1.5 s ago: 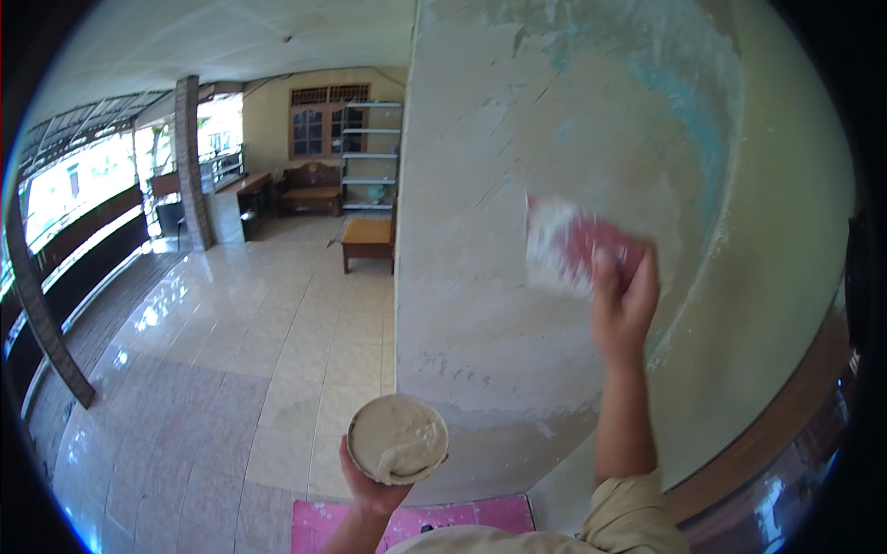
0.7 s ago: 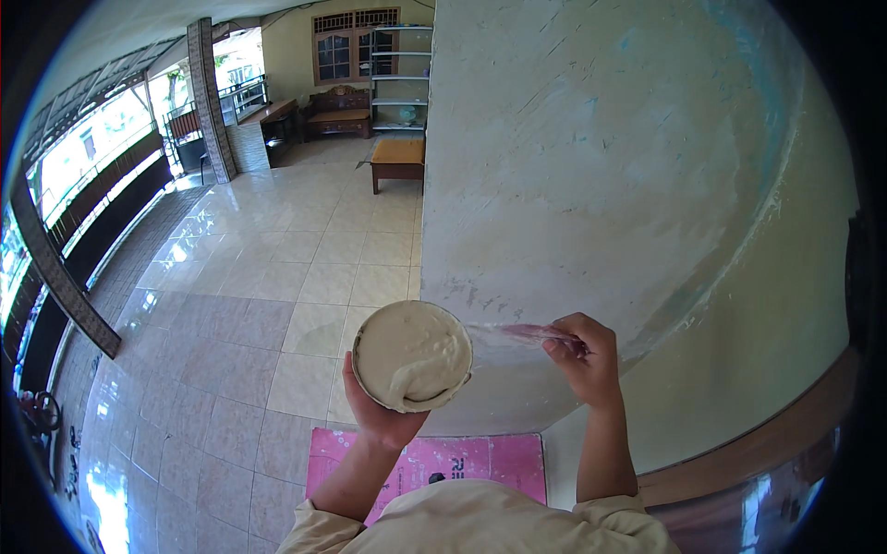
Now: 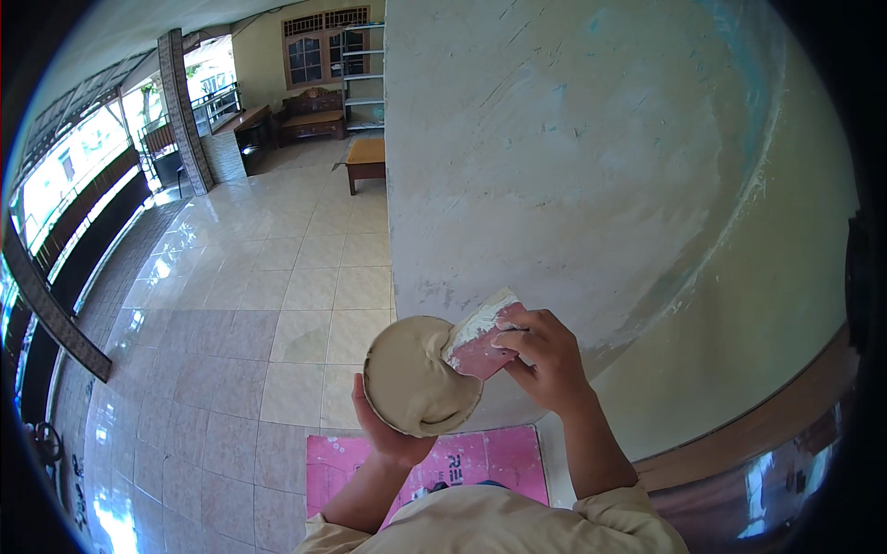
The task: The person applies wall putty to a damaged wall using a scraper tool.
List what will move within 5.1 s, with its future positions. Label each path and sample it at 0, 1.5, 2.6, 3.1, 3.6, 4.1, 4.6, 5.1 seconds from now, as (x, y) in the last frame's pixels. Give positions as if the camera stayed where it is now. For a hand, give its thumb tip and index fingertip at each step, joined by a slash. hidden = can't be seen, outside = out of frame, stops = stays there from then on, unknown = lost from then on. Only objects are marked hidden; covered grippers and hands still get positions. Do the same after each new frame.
round tub of beige putty: (423, 375) (460, 359) (439, 357) (441, 357) (442, 358) (443, 358) (443, 359) (454, 359)
pink plastic putty scraper: (485, 337) (606, 297) (651, 11) (661, 21) (661, 27) (612, 18) (640, 42) (656, 63)
left hand: (354, 376)/(407, 345) (402, 366)/(443, 328) (397, 364)/(426, 332) (399, 361)/(428, 333) unknown
right hand: (504, 360)/(501, 342) (610, 305)/(630, 290) outside/(682, 6) (664, 6)/(687, 15) (668, 7)/(694, 19) outside (653, 30)/(678, 38) (666, 62)/(686, 62)

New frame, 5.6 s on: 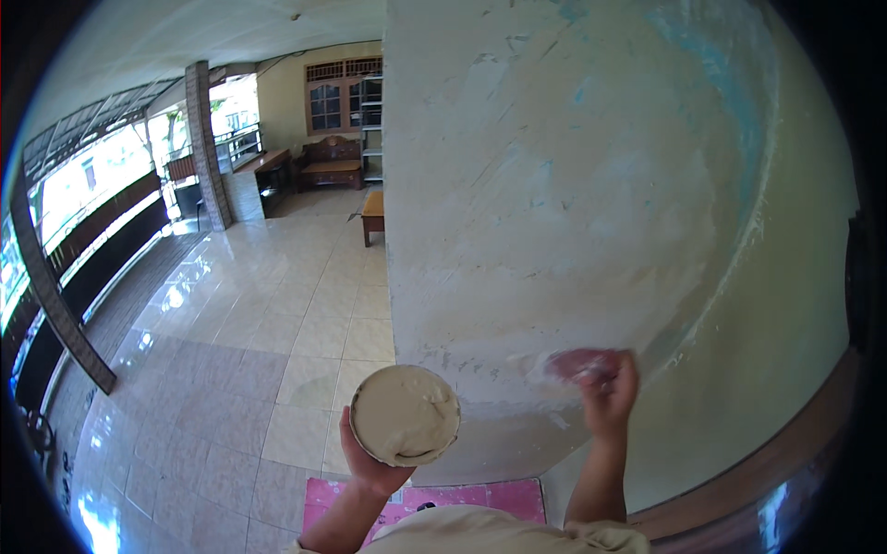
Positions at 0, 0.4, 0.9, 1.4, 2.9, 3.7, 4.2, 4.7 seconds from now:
round tub of beige putty: (405, 415) (397, 419) (394, 422) (405, 432) hidden hidden (384, 417) hidden
pink plastic putty scraper: (571, 366) (499, 408) (474, 402) (490, 403) (582, 228) (610, 19) (606, 7) (627, 29)
right hand: (578, 376)/(590, 353) (529, 411)/(529, 397) (502, 424)/(494, 411) (505, 427)/(512, 411) (586, 237)/(605, 231) (626, 17)/(648, 11) (626, 6)/outside (632, 27)/(654, 30)

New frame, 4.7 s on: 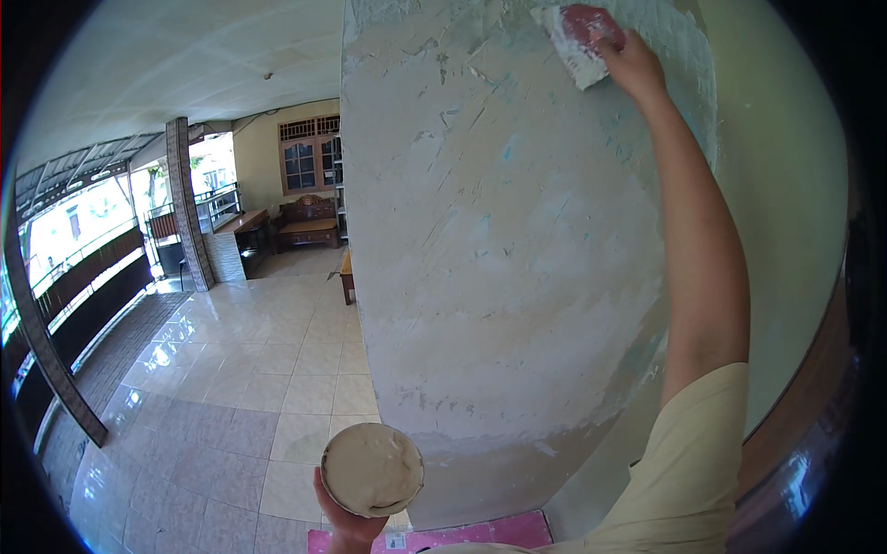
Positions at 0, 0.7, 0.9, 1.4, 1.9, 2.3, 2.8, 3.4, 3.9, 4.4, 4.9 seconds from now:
round tub of beige putty: hidden hidden hidden (365, 468) (369, 466) (369, 468) (368, 470) (380, 475) (387, 480) (402, 474) (420, 467)
pink plastic putty scraper: (579, 40) (570, 24) (495, 53) (504, 32) (489, 57) (550, 32) (590, 43) (566, 96) (533, 102) (552, 345) (526, 424)
right hand: (583, 36)/(606, 36) (592, 20)/(611, 12) (530, 31)/(554, 24) (549, 21)/(570, 13) (520, 39)/(541, 28) (568, 22)/(587, 24) (602, 34)/(620, 38) (599, 79)/(615, 76) (563, 129)/(548, 107) (569, 364)/(571, 347) (552, 426)/(553, 415)

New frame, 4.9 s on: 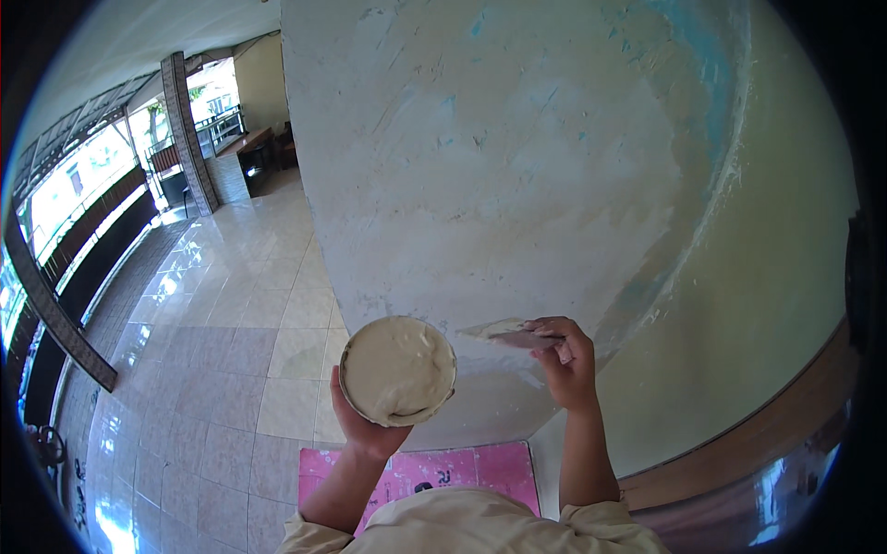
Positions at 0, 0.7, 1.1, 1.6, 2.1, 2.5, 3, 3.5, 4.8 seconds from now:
round tub of beige putty: (398, 370) (439, 383) (440, 387) (412, 387) (359, 386) (356, 392) (341, 392) (335, 389) (335, 378)
pink plastic putty scraper: (513, 334) (513, 349) (508, 355) (481, 368) (447, 367) (410, 372) (424, 373) (449, 378) outside
left hand: (335, 366)/(387, 337) (374, 377)/(433, 346) (375, 381)/(438, 351) (348, 384)/(402, 354) (296, 382)/(356, 353) (292, 383)/(346, 361) (280, 383)/(340, 360) (275, 380)/(333, 358) (276, 377)/(326, 346)
right hand: (540, 339)/(542, 327) (531, 374)/(533, 358) (526, 381)/(531, 364) (507, 387)/(507, 373) (461, 393)/(465, 375) (426, 400)/(420, 382) (440, 395)/(429, 375) (454, 388)/(454, 372) outside

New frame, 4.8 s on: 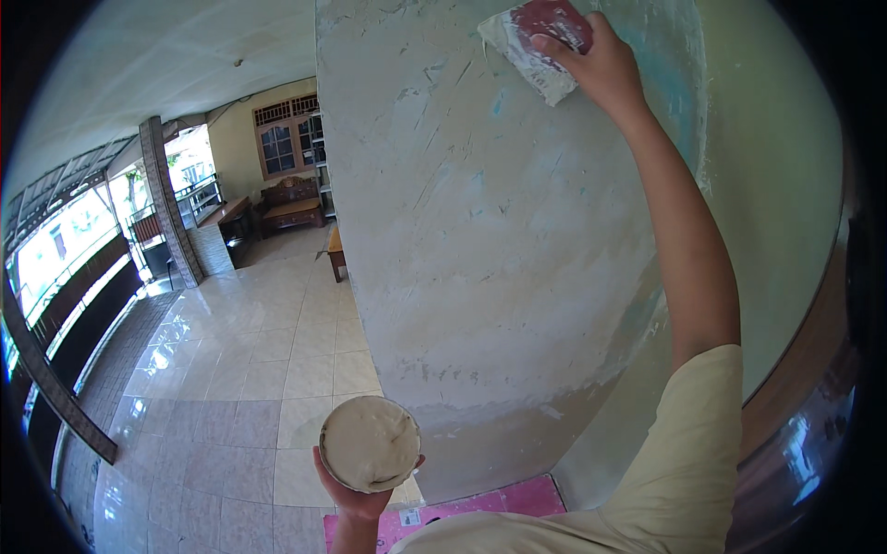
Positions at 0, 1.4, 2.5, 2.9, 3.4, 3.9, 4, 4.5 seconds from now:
round tub of beige putty: (370, 443) (389, 446) (442, 441) (453, 440) (447, 445) (442, 449) (441, 450) (393, 447)
pink plastic putty scraper: (538, 43) (642, 10) (662, 18) (642, 23) (571, 19) (519, 90) (500, 87) (475, 24)
left hand: (311, 449)/(355, 413) (330, 454)/(375, 416) (377, 449)/(426, 411) (380, 456)/(427, 410) unknown
right hand: (537, 42)/(576, 36) outside (663, 7)/(673, 21) (646, 12)/(664, 19) (594, 45)/(590, 24) (555, 85)/(530, 69) (541, 82)/(518, 65) (523, 47)/(489, 24)

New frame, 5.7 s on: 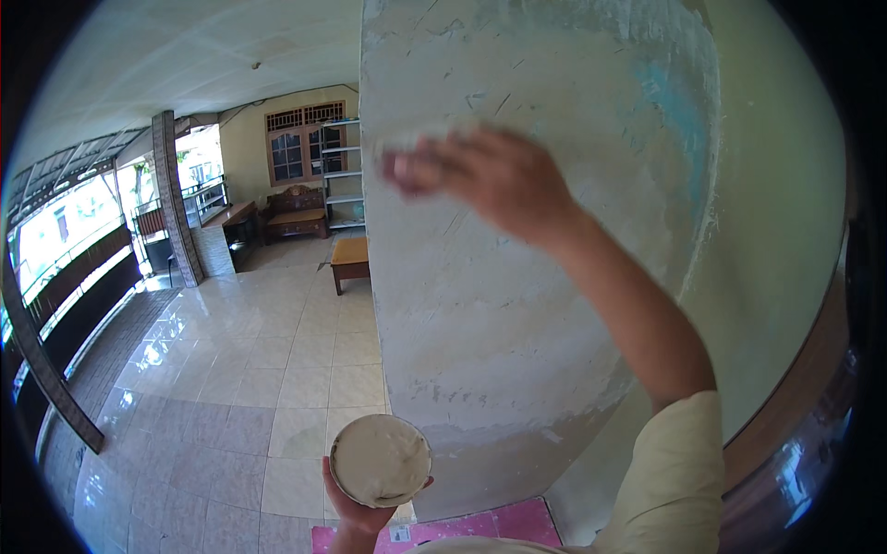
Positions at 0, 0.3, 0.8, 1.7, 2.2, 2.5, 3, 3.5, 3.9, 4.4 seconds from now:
pink plastic putty scraper: (410, 168) (478, 338) (466, 406) (454, 440) (448, 449) (448, 442) (451, 445) (457, 426) (473, 440) (495, 416)
right hand: (446, 164)/(400, 155) (495, 357)/(488, 337) (490, 416)/(489, 399) (468, 457)/(469, 440) (460, 460)/(458, 448) (455, 453)/(453, 441) (470, 453)/(466, 442) (474, 443)/(478, 428) (490, 442)/(489, 432) (516, 424)/(512, 406)

